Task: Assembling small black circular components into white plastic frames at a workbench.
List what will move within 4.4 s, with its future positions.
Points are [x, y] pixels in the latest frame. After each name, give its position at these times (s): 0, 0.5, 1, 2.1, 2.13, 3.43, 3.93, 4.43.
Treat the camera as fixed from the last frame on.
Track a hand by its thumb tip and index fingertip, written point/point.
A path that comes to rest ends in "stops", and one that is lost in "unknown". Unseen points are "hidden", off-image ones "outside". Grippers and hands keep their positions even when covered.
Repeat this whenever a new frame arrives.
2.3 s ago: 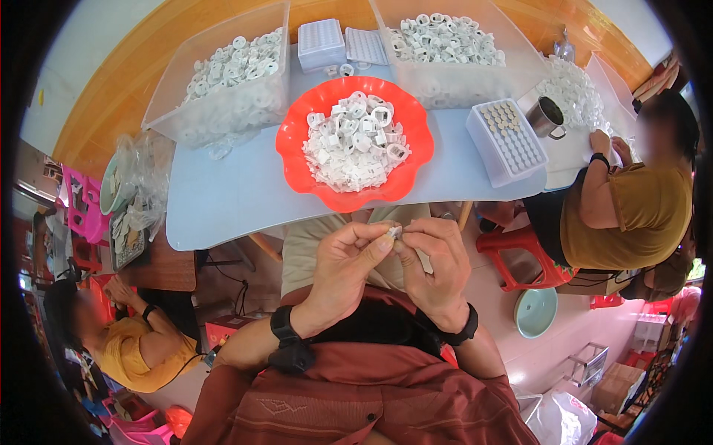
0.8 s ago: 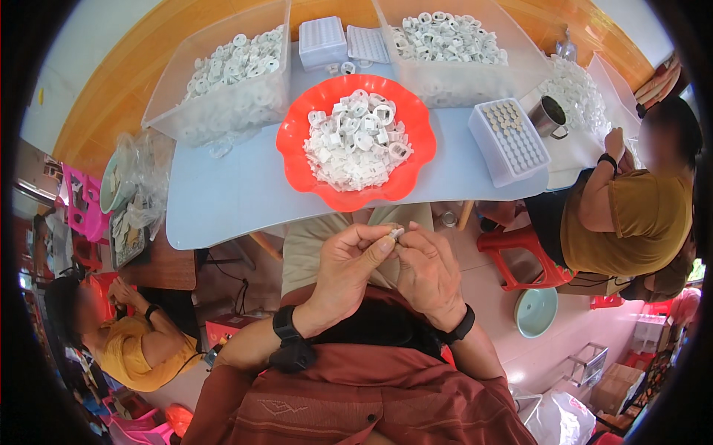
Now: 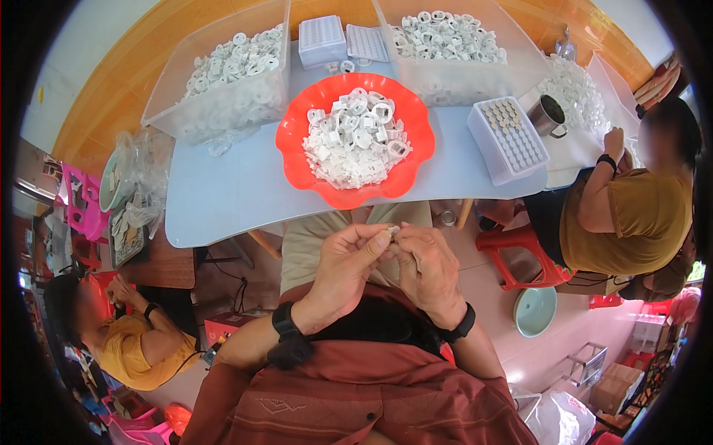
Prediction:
round white plastic frame: [393, 230] [398, 233] [397, 233] [400, 238] [401, 238] [402, 244] stops
left hand: [381, 237]/[391, 227] [386, 240]/[394, 230] [385, 238]/[393, 231] [387, 240]/[396, 235] [387, 241]/[397, 235] [388, 241]/[402, 235] [393, 248]/[403, 239] [398, 256]/[405, 242]
right hand: [396, 246]/[400, 241] [399, 246]/[407, 233] [398, 246]/[406, 249] [402, 242]/[413, 236] [402, 242]/[413, 236] [406, 247]/[407, 235] [407, 258]/[413, 236] [407, 260]/[414, 239]

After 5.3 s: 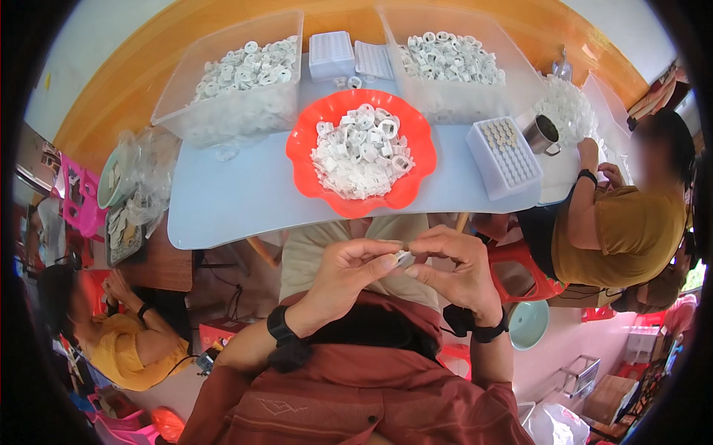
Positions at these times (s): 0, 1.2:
round white plastic frame: [403, 259] [356, 246]
left hand: [389, 260]/[399, 248] [343, 252]/[353, 239]
right hand: [410, 269]/[412, 247] [367, 179]/[369, 177]

